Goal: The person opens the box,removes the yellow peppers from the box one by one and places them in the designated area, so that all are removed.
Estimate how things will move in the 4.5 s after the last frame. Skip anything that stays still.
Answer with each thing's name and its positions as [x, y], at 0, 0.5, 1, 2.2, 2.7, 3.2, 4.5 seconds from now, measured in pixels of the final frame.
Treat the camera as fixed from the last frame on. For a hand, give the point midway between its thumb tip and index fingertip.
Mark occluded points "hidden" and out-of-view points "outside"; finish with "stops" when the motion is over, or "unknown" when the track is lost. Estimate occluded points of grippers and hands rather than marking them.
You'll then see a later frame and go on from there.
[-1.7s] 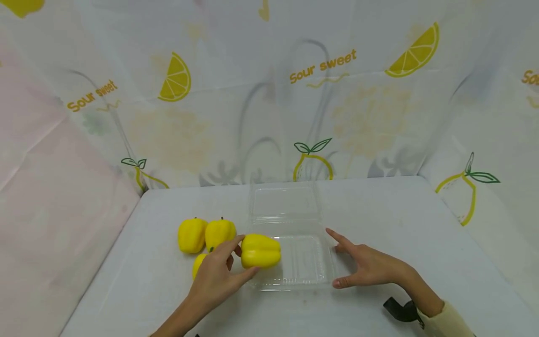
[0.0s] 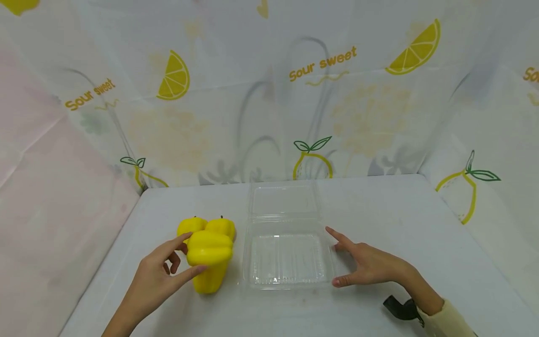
yellow bell pepper: [210, 249] [195, 251] [182, 252] [170, 273] [173, 275] [175, 275] [182, 271]
left hand: [192, 253] [177, 253] [165, 254] [153, 272] [157, 273] [164, 268] [174, 262]

